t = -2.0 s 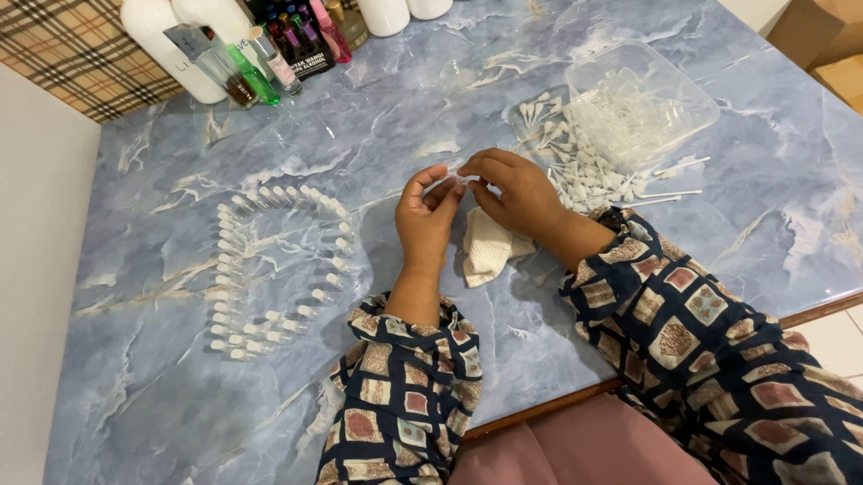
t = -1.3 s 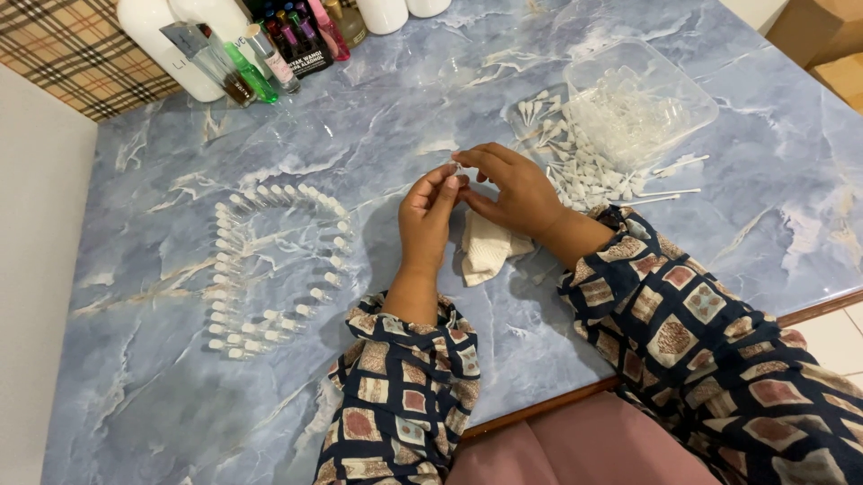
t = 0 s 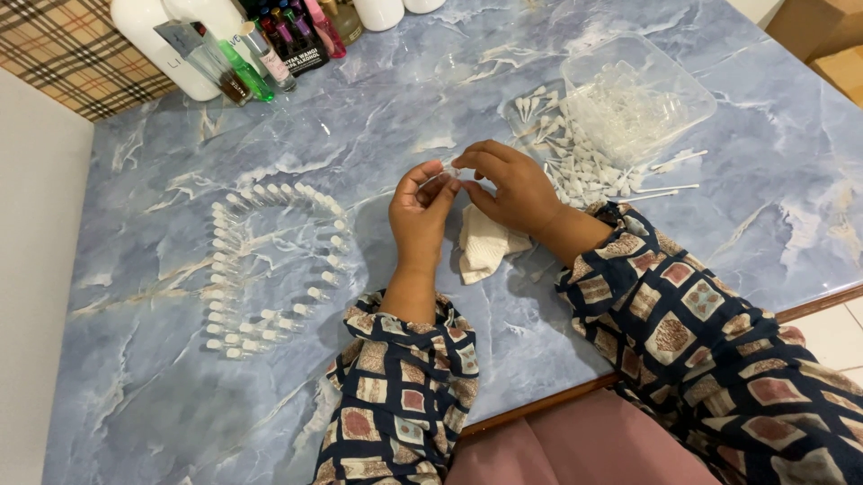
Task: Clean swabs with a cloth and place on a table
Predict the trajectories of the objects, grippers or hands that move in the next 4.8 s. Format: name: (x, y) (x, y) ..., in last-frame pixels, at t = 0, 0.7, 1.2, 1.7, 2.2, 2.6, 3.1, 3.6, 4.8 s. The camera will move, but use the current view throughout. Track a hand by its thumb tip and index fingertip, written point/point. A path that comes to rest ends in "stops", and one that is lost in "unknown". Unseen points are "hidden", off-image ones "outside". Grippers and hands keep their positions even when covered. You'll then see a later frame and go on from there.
off-white cloth: (485, 242) (485, 242) (485, 242) (485, 242) (485, 242) (485, 242) (487, 242) (474, 203) (469, 209)
left hand: (458, 182)/(438, 165) (451, 174)/(449, 161) (454, 178)/(450, 161) (448, 175)/(446, 161) (449, 178)/(433, 159) (463, 184)/(447, 163) (440, 174)/(425, 157) (454, 179)/(445, 162) (450, 177)/(444, 167)
right hand: (465, 180)/(457, 165) (463, 182)/(453, 155) (464, 184)/(452, 156) (460, 186)/(446, 153) (471, 171)/(462, 144) (464, 169)/(457, 155) (476, 207)/(490, 200) (469, 168)/(469, 157) (465, 171)/(464, 161)

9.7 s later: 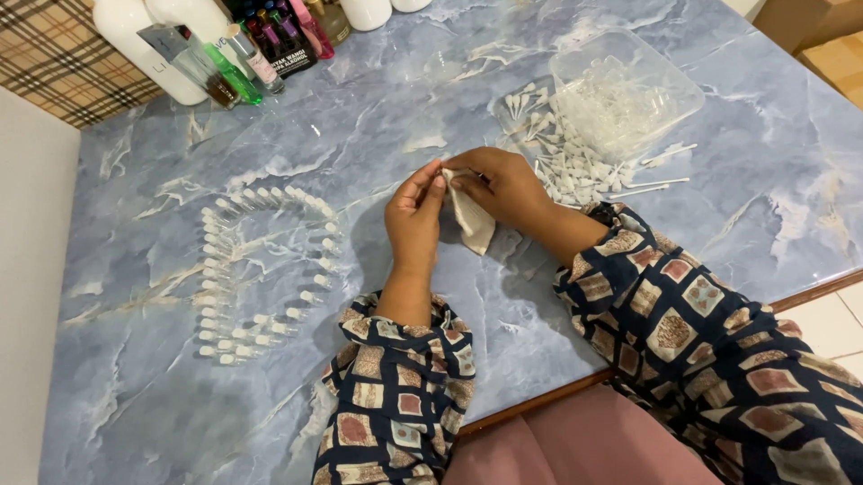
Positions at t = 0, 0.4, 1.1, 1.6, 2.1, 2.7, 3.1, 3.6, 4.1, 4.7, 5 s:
small clear vial: (437, 173) (437, 172) (438, 173) (432, 173) (438, 188) stops
off-white cloth: (472, 217) (466, 213) (473, 245) stops
thin white swab stick: hidden hidden hidden (487, 200) (479, 193) (464, 175) (459, 178) stops
left hand: (442, 178)/(436, 161) (443, 177)/(436, 163) (435, 177)/(437, 161) (436, 179)/(430, 156) (449, 186)/(443, 164) (446, 192)/(443, 172) (451, 195)/(445, 174) stops
right hand: (452, 178)/(447, 161) (455, 167)/(451, 160) (452, 213)/(451, 205) (487, 166)/(482, 160) (501, 190)/(505, 186) (497, 174)/(493, 170) (489, 174)/(487, 174) (470, 176)/(474, 177) stops

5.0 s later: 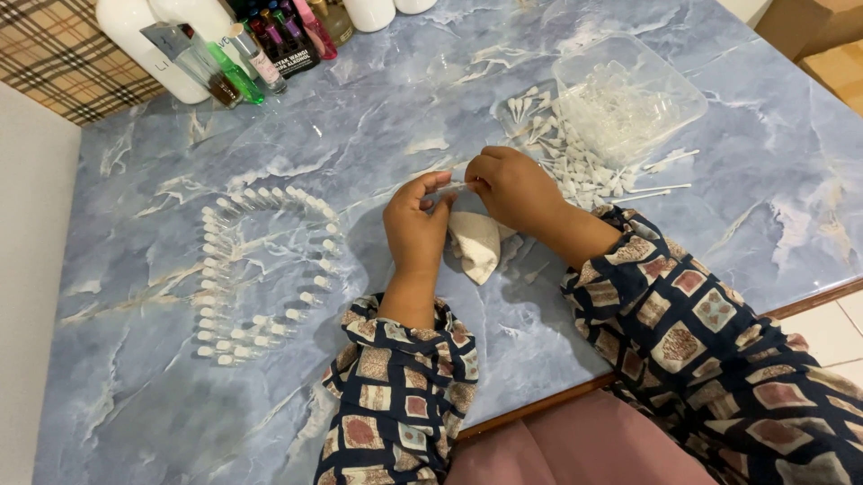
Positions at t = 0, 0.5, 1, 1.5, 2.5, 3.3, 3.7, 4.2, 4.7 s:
right hand: (472, 181)/(473, 181) (475, 182)/(476, 183) (476, 182)/(478, 183) (477, 184)/(479, 185) (477, 180)/(478, 180) (476, 187)/(477, 186) (483, 179)/(482, 178) (475, 177)/(475, 178) (491, 171)/(492, 169)

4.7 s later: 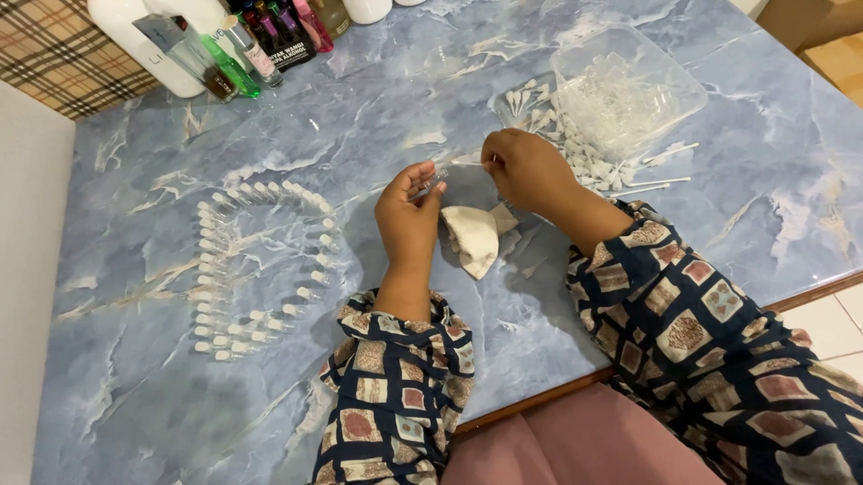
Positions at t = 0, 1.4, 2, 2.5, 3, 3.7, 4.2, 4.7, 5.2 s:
small clear vial: (426, 183) (441, 166) (444, 170) hidden hidden hidden hidden hidden hidden
thin white swab stick: (468, 164) (471, 208) stops
left hand: (441, 188)/(432, 167) (447, 176)/(438, 155) (447, 186)/(443, 165) (453, 189)/(434, 158) (512, 130)/(518, 87) (529, 138)/(536, 112) (541, 139)/(529, 107) (536, 145)/(537, 124) (521, 132)/(522, 96)
right hand: (488, 164)/(489, 163) (467, 186)/(453, 161) (469, 196)/(455, 169) (478, 181)/(467, 156) (531, 118)/(520, 98) (544, 140)/(535, 137) (539, 132)/(528, 119) (549, 144)/(541, 139) (538, 127)/(532, 117)

